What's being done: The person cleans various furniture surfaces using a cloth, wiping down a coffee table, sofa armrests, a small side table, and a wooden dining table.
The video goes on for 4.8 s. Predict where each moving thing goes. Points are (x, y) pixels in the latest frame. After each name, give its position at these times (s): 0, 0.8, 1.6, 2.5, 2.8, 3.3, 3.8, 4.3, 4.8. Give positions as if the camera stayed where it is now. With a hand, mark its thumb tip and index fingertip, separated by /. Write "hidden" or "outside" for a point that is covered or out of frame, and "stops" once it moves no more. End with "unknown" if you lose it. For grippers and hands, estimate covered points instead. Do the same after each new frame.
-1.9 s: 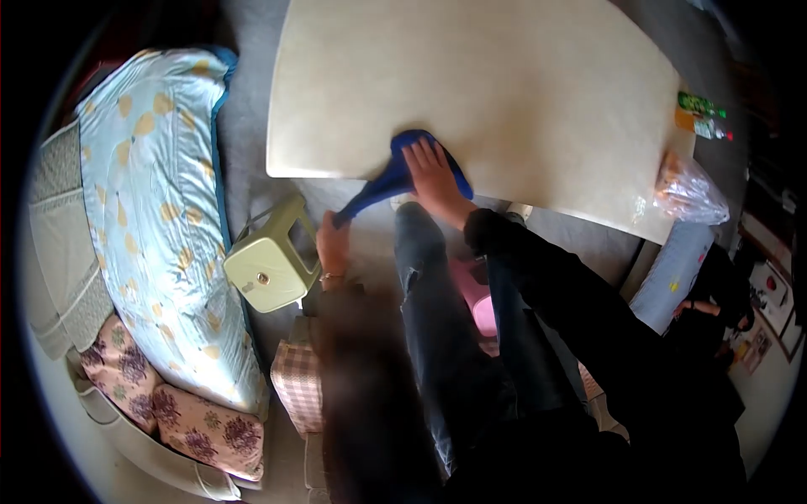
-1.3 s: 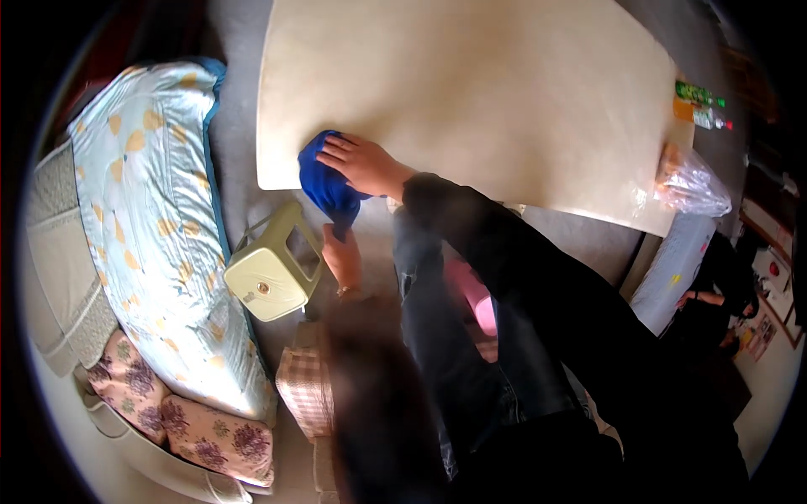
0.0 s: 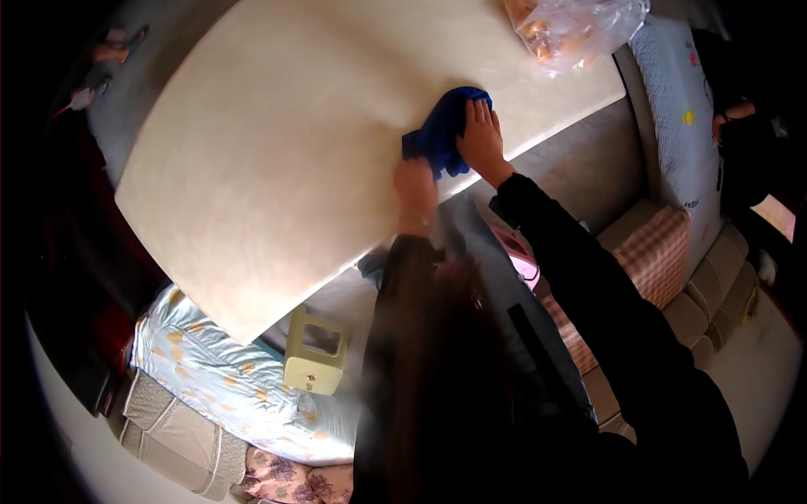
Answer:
blue cleaning cloth: (445, 131) (290, 296) (366, 467) outside outside outside (154, 459) (140, 459) (89, 419)
left hand: (428, 176)/(422, 169) (308, 335)/(307, 335) (360, 485)/(345, 485) outside outside outside/(179, 502) (160, 485)/(149, 478) (150, 483)/(133, 474) (101, 445)/(90, 438)
right hand: (456, 134)/(470, 99) (296, 305)/(270, 292) (399, 446)/(373, 435) outside/(297, 477) (259, 493)/(245, 473) (195, 466)/(198, 457) (154, 441)/(157, 434) (124, 432)/(128, 427) (69, 384)/(72, 380)

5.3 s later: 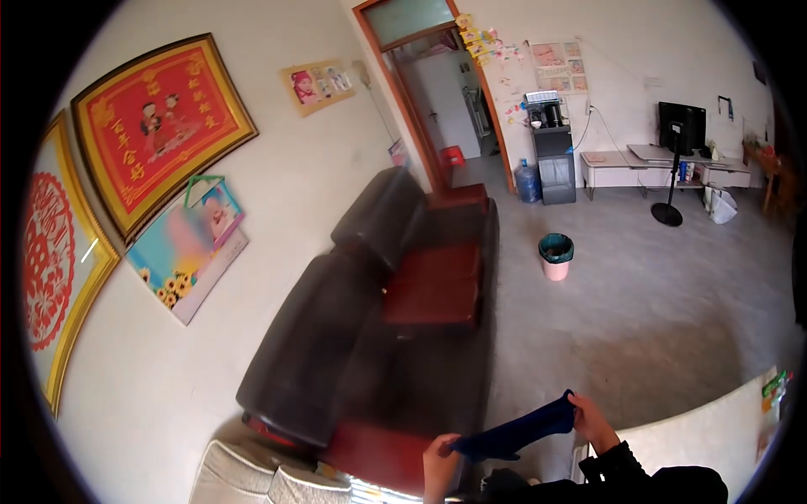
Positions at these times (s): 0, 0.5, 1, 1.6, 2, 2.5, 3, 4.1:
blue cleaning cloth: (514, 432) (483, 342) (464, 287) (466, 252) (467, 267) (451, 276) (421, 258) (441, 285)
left hand: (461, 445)/(461, 435) (431, 349)/(431, 341) (422, 300)/(423, 292) (440, 271)/(435, 271) (434, 290)/(432, 288) (420, 302)/(418, 301) (414, 289)/(413, 290) (435, 312)/(422, 320)
right hand: (572, 395)/(566, 397) (535, 317)/(534, 320) (509, 270)/(508, 274) (486, 229)/(486, 234) (483, 237)/(483, 241) (457, 246)/(458, 249) (440, 234)/(440, 239) (440, 263)/(438, 262)

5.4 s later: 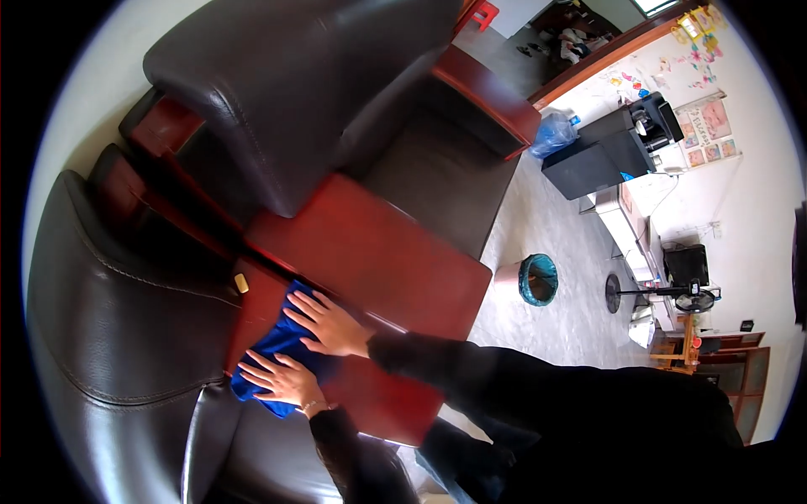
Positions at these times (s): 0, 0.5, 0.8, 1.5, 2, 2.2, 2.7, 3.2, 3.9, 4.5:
blue cleaning cloth: (280, 348) (248, 332) (256, 333) (390, 402) (387, 407) (394, 409) (446, 305) (369, 245) (318, 220) (391, 264)
left hand: (274, 354)/(248, 350) (250, 342)/(228, 344) (250, 342)/(228, 345) (390, 409)/(364, 407) (392, 410)/(366, 408) (393, 410)/(365, 407) (443, 300)/(420, 297) (364, 251)/(337, 240) (308, 217)/(279, 213) (390, 267)/(365, 262)
right hand: (303, 343)/(289, 310) (262, 319)/(246, 288) (260, 318)/(245, 290) (406, 397)/(391, 377) (409, 398)/(392, 389) (409, 400)/(393, 393) (465, 291)/(455, 277) (382, 239)/(380, 206) (325, 202)/(329, 178) (408, 251)/(407, 220)

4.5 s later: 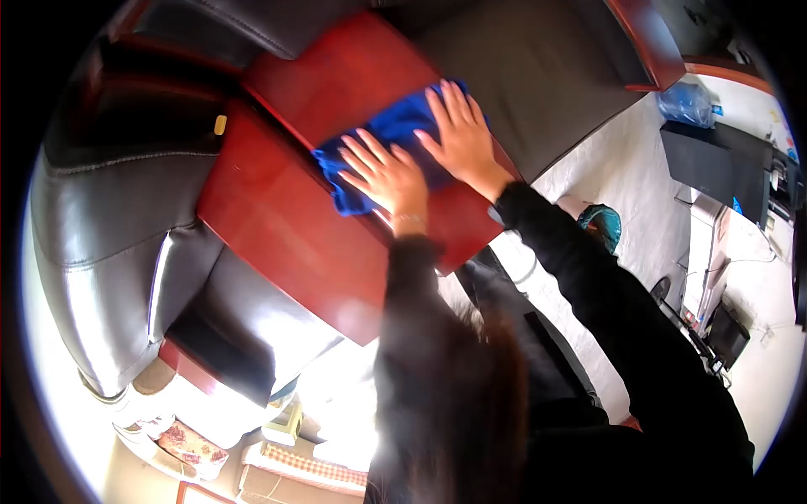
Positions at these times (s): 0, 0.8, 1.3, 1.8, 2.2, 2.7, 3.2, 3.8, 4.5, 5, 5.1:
blue cleaning cloth: (392, 140) (364, 287) (323, 314) (233, 220) (224, 206) (249, 240) (360, 390) (333, 447) (212, 436) (221, 414) (221, 411)
left hand: (393, 143)/(358, 129) (362, 312)/(356, 300) (326, 333)/(312, 328) (242, 232)/(219, 237) (234, 216)/(211, 221) (252, 251)/(236, 245) (352, 403)/(350, 399) (337, 460)/(333, 456) (219, 449)/(211, 442) (232, 421)/(218, 418) (234, 413)/(219, 408)
right hand: (421, 131)/(433, 91) (378, 277)/(374, 252) (326, 312)/(310, 286) (234, 210)/(220, 178) (221, 194)/(212, 160) (249, 226)/(238, 201) (362, 375)/(359, 373) (334, 434)/(318, 430) (225, 426)/(211, 426) (241, 422)/(229, 414) (233, 417)/(221, 411)

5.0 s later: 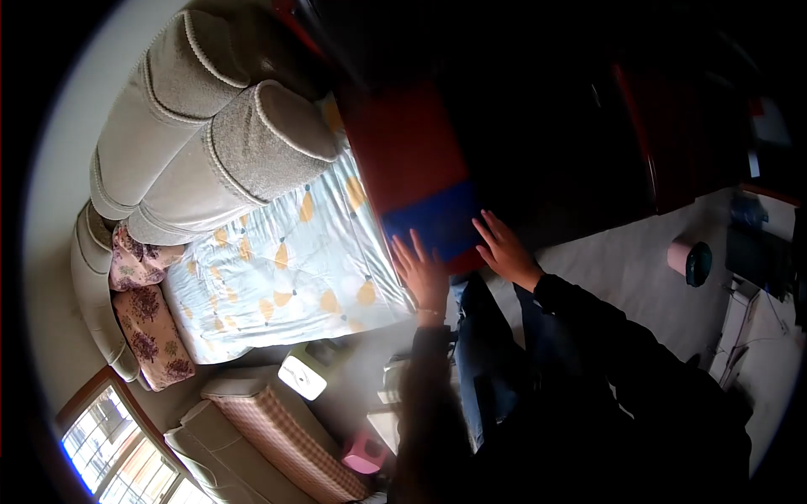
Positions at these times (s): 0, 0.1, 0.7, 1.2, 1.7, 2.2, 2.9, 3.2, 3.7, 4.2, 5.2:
blue cleaning cloth: (436, 223) (431, 222) (408, 149) (399, 105) (403, 112) (415, 216) (427, 217) (396, 145) (380, 109) (379, 113) (432, 299)
left hand: (437, 249)/(411, 230) (446, 239)/(429, 216) (415, 159)/(414, 134) (403, 112)/(403, 89) (404, 111)/(404, 91) (426, 227)/(411, 208) (419, 223)/(401, 205) (390, 144)/(372, 126) (376, 107)/(361, 90) (376, 105)/(363, 89) (434, 313)/(418, 294)
right hand: (480, 246)/(478, 220) (461, 235)/(456, 210) (423, 139)/(454, 109) (411, 92)/(448, 77) (412, 94)/(446, 75) (427, 204)/(423, 177) (441, 224)/(430, 206) (410, 146)/(406, 128) (393, 111)/(387, 94) (389, 108)/(382, 93) (449, 296)/(425, 282)

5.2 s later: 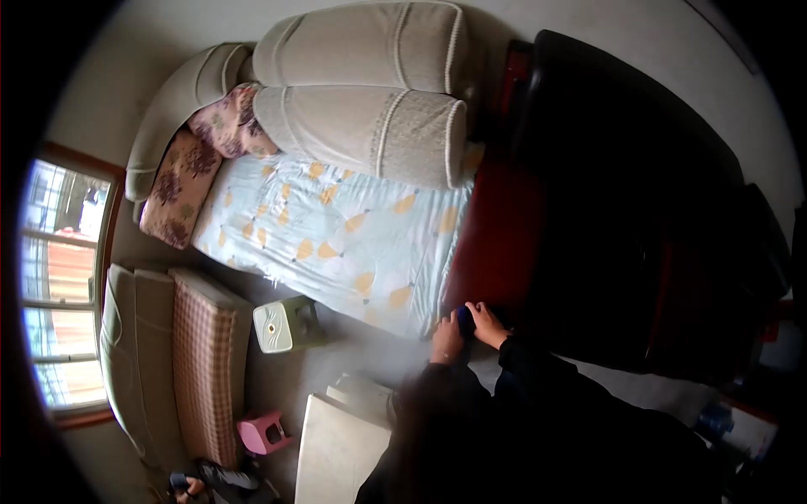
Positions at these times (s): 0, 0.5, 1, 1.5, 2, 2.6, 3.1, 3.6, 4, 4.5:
blue cleaning cloth: (464, 321) (513, 367) (510, 443) outside outside outside outside outside outside outside
left hand: (458, 332)/(456, 311) (504, 392)/(496, 380) (519, 455)/(507, 447) outside outside outside outside outside outside outside
right hand: (477, 327)/(468, 305) (520, 361)/(513, 357) (512, 435)/(501, 437) outside outside outside outside outside outside outside

